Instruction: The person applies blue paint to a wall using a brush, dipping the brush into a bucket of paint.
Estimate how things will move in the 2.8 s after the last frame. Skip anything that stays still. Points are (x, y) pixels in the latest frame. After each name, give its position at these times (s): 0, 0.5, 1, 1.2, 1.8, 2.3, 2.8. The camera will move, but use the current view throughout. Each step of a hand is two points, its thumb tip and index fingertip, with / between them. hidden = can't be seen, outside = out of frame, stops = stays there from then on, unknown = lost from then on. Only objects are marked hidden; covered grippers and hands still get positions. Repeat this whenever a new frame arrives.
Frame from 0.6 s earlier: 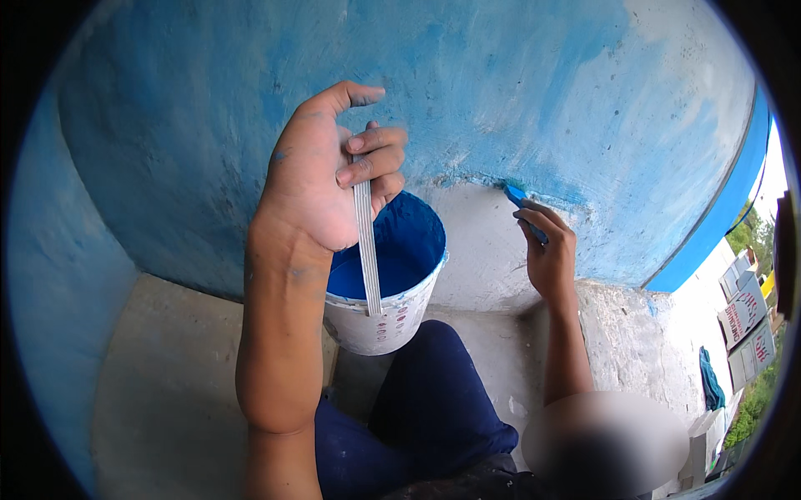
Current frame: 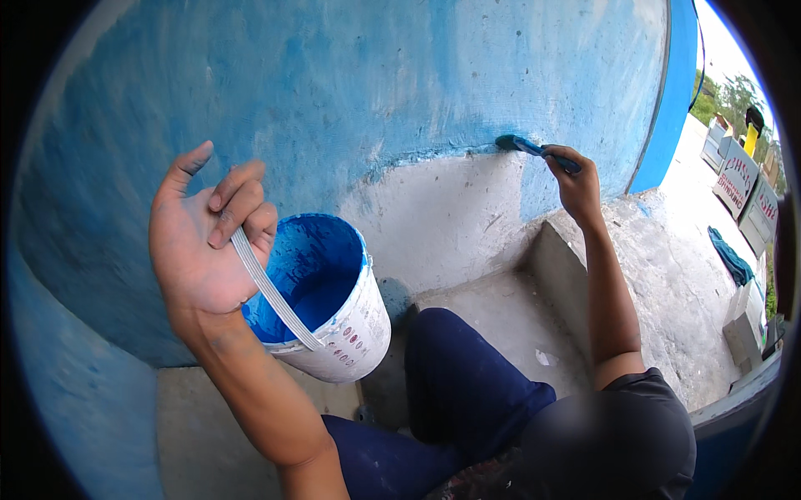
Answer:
white paint bucket: (320, 297) (311, 303) (300, 300) (355, 296) (494, 268) (481, 285) (464, 303)
blue paintbrush: (536, 150) (426, 134) (397, 196) (437, 230) (569, 250) (490, 287) (480, 281)
left hand: (202, 147)/(206, 197) (194, 151)/(216, 180) (185, 155)/(198, 200) (288, 133)/(303, 167) (492, 197)/(490, 217) (455, 240)/(450, 252) (427, 296)/(434, 297)
right hand: (545, 159)/(541, 152) (428, 169)/(425, 150) (409, 216)/(406, 206) (453, 237)/(449, 232) (594, 233)/(588, 228) (477, 289)/(475, 276) (469, 280)/(468, 270)

